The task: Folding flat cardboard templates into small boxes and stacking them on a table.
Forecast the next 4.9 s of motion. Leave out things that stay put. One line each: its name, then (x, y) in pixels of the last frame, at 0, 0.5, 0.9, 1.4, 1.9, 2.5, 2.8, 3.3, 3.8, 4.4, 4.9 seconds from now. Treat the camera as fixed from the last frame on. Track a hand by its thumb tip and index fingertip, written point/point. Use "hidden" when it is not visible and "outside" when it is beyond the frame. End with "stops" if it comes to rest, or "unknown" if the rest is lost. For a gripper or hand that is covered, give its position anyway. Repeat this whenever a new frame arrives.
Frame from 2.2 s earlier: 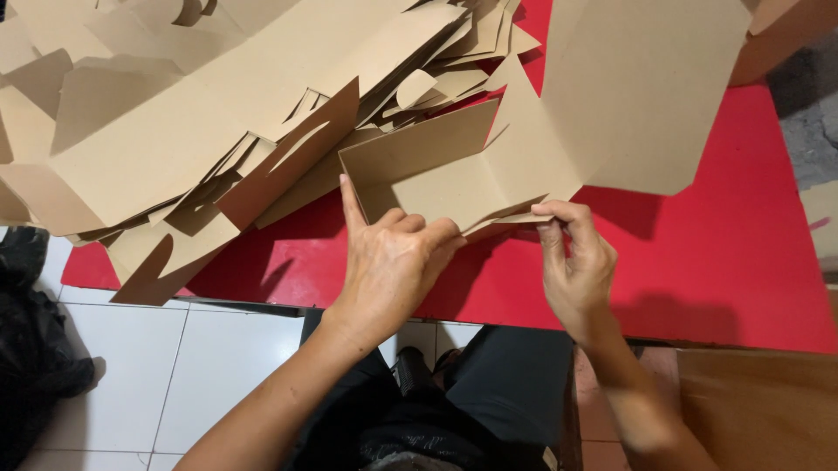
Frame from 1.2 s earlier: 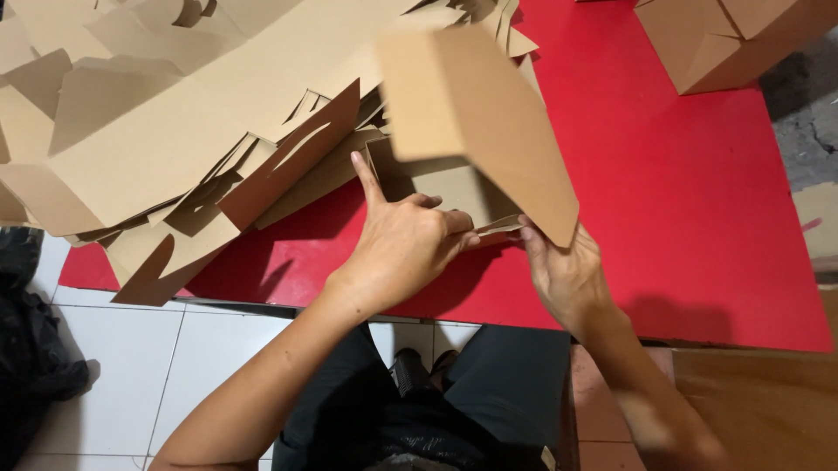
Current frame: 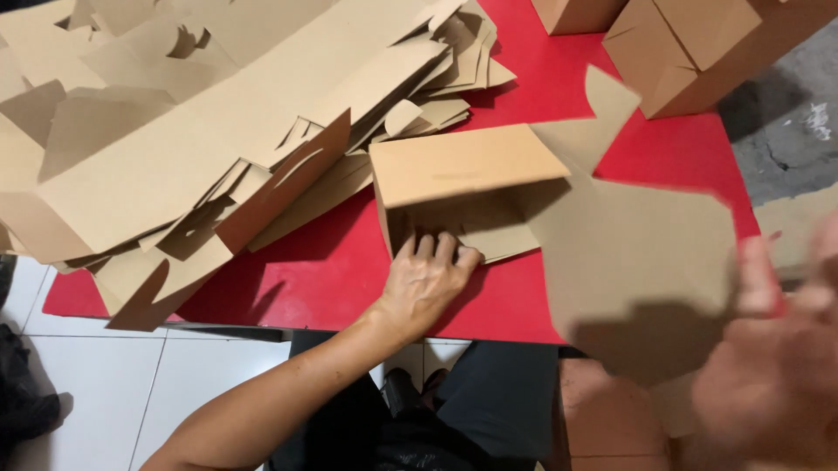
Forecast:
brown cardboard box with lid flap: (469, 190) (469, 187) (460, 181) (450, 197) (438, 195) (437, 193) (431, 192) (426, 195) (423, 195) (417, 211) (418, 214)
left hand: (447, 250)/(457, 256) (489, 276)/(459, 261) (485, 265)/(455, 252) (508, 192)/(511, 183) (481, 192)/(493, 206) (491, 187)/(492, 198) (485, 188)/(491, 214) (472, 194)/(505, 212) (473, 189)/(507, 193) (458, 197)/(491, 192) (453, 188)/(491, 180)
right hand: (792, 291)/(811, 268) (625, 212)/(693, 147) (581, 131)/(607, 98) (548, 136)/(555, 109) (532, 182)/(521, 162) (522, 178)/(506, 160) (522, 174)/(502, 155) (520, 177)/(500, 168) (526, 181)/(503, 172) (513, 197)/(491, 180) (513, 197)/(492, 187)

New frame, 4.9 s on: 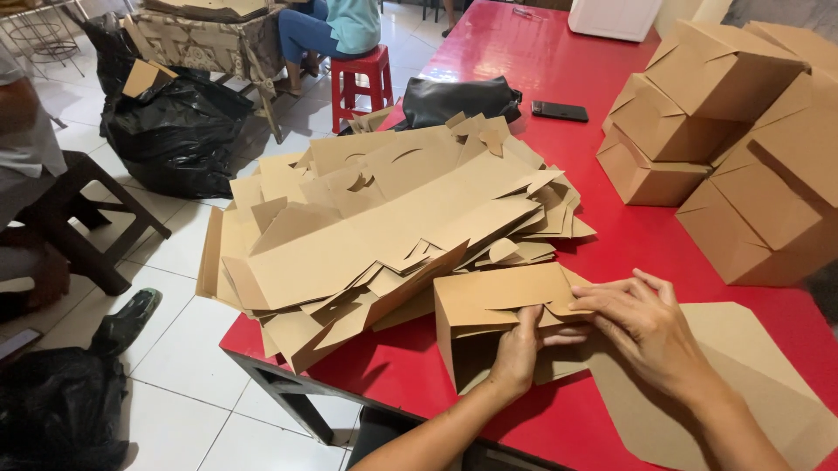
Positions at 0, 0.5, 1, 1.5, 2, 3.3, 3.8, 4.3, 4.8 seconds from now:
brown cardboard box with lid flap: (508, 318) (502, 326) (498, 322) (499, 330) (500, 334) (496, 300) (528, 324) (600, 367) (621, 390)
left hand: (540, 302)/(571, 301) (537, 318)/(579, 325) (541, 314)/(581, 331) (553, 326)/(574, 333) (556, 337)/(580, 326) (533, 298)/(559, 286) (587, 433)/(597, 389) (527, 367)/(519, 329) (596, 286)/(578, 278)
right hand: (592, 317)/(574, 306) (585, 320)/(568, 306) (566, 321)/(555, 310) (564, 327)/(549, 307) (563, 329)/(561, 327) (695, 457)/outside (801, 405)/(796, 379) (813, 306)/(814, 232) (716, 309)/(762, 253)

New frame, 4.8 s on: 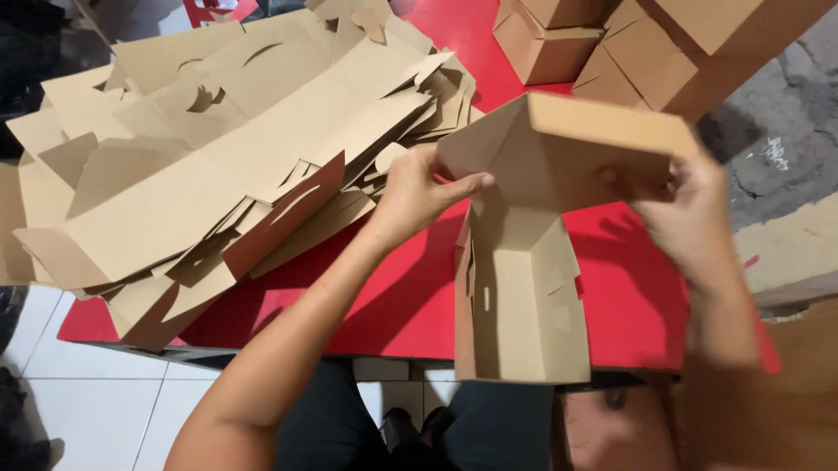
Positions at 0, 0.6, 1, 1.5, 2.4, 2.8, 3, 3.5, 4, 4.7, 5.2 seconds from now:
brown cardboard box with lid flap: (521, 281) (533, 259) (511, 271) (514, 270) (518, 263) (495, 246) (488, 241) (490, 199) (494, 191) (487, 187) (494, 237)
left hand: (488, 180)/(472, 174) (486, 130)/(506, 98) (515, 150)/(519, 132) (517, 126)/(523, 118) (534, 383)/(445, 305) (489, 326)/(436, 247) (485, 316)/(430, 216) (489, 232)/(446, 131) (491, 221)/(473, 121) (492, 225)/(471, 129) (494, 280)/(516, 248)
right hand: (604, 182)/(646, 113) (613, 175)/(617, 128) (547, 178)/(580, 139) (579, 154)/(589, 168) (555, 197)/(582, 190) (562, 182)/(592, 170) (568, 181)/(597, 167) (545, 209)/(558, 160) (526, 227)/(564, 164) (527, 229)/(542, 197) (590, 255)/(583, 200)

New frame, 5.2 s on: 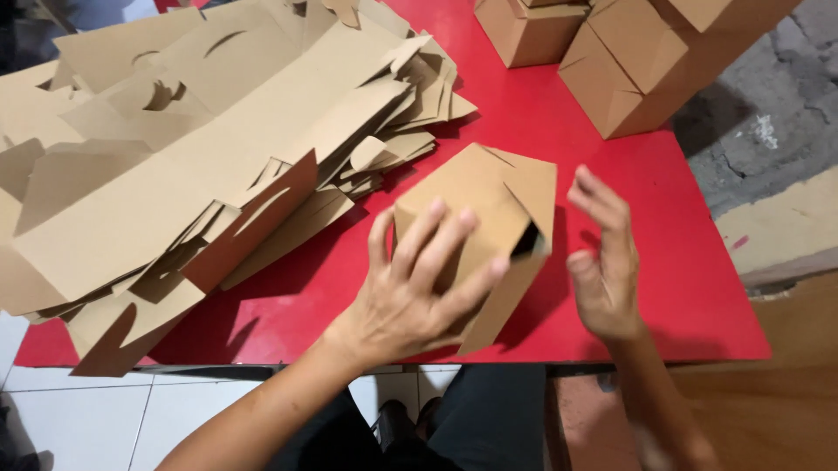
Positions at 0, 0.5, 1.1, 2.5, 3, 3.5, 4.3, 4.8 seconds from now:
brown cardboard box with lid flap: (474, 242) (463, 257) (463, 255) (395, 274) (276, 267) (28, 253) (51, 0) (102, 48)
left hand: (475, 287)/(497, 254) (441, 318)/(469, 300) (451, 334)/(450, 268) (423, 338)/(312, 255) unknown
right hand: (576, 258)/(568, 197) (521, 261)/(486, 219) (551, 237)/(493, 232) (425, 310)/(401, 280) (476, 332)/(480, 278) (421, 314)/(404, 286) (423, 313)/(407, 297) (373, 309)/(383, 283)

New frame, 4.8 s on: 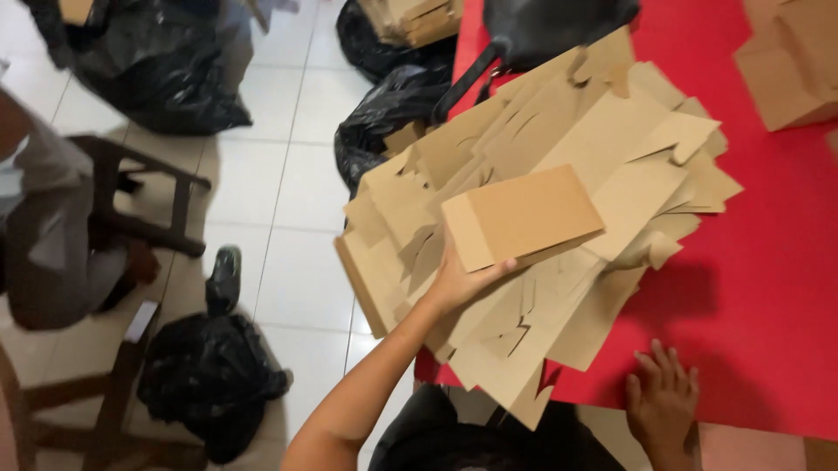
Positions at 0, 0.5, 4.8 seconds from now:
dark brown plastic stool: (138, 194) hidden (348, 264)
left hand: (513, 261)/(483, 211) (489, 272)/(466, 230) unknown
right hand: (632, 374)/(640, 355) (650, 419)/(675, 407) (306, 240)/(310, 257)

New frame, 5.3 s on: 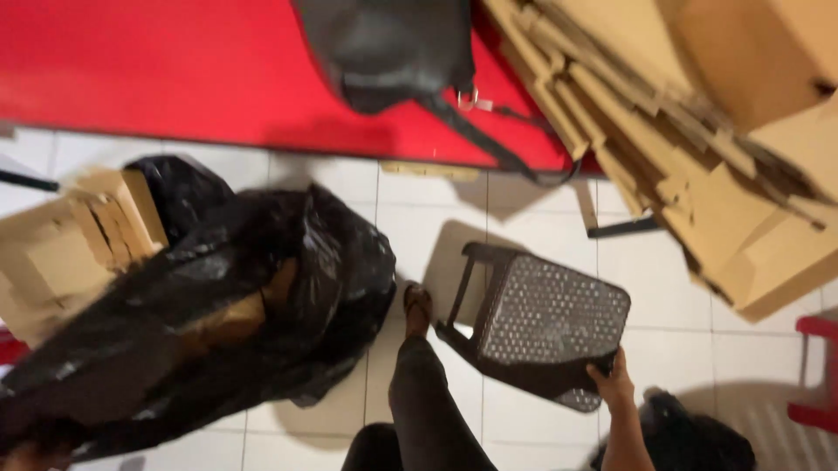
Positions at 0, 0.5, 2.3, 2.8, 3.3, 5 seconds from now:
brown cardboard box with lid flap: (759, 59) (759, 59) (759, 59) (759, 59) (679, 112) (467, 168)
pile of flat cardboard templates: (707, 124) (707, 124) (707, 124) (707, 124) (581, 134) (376, 178)
dark brown plastic stool: (543, 324) hidden hidden (577, 256) (577, 256) hidden
black leather bag with strap: (386, 46) (383, 71) outside hidden hidden hidden

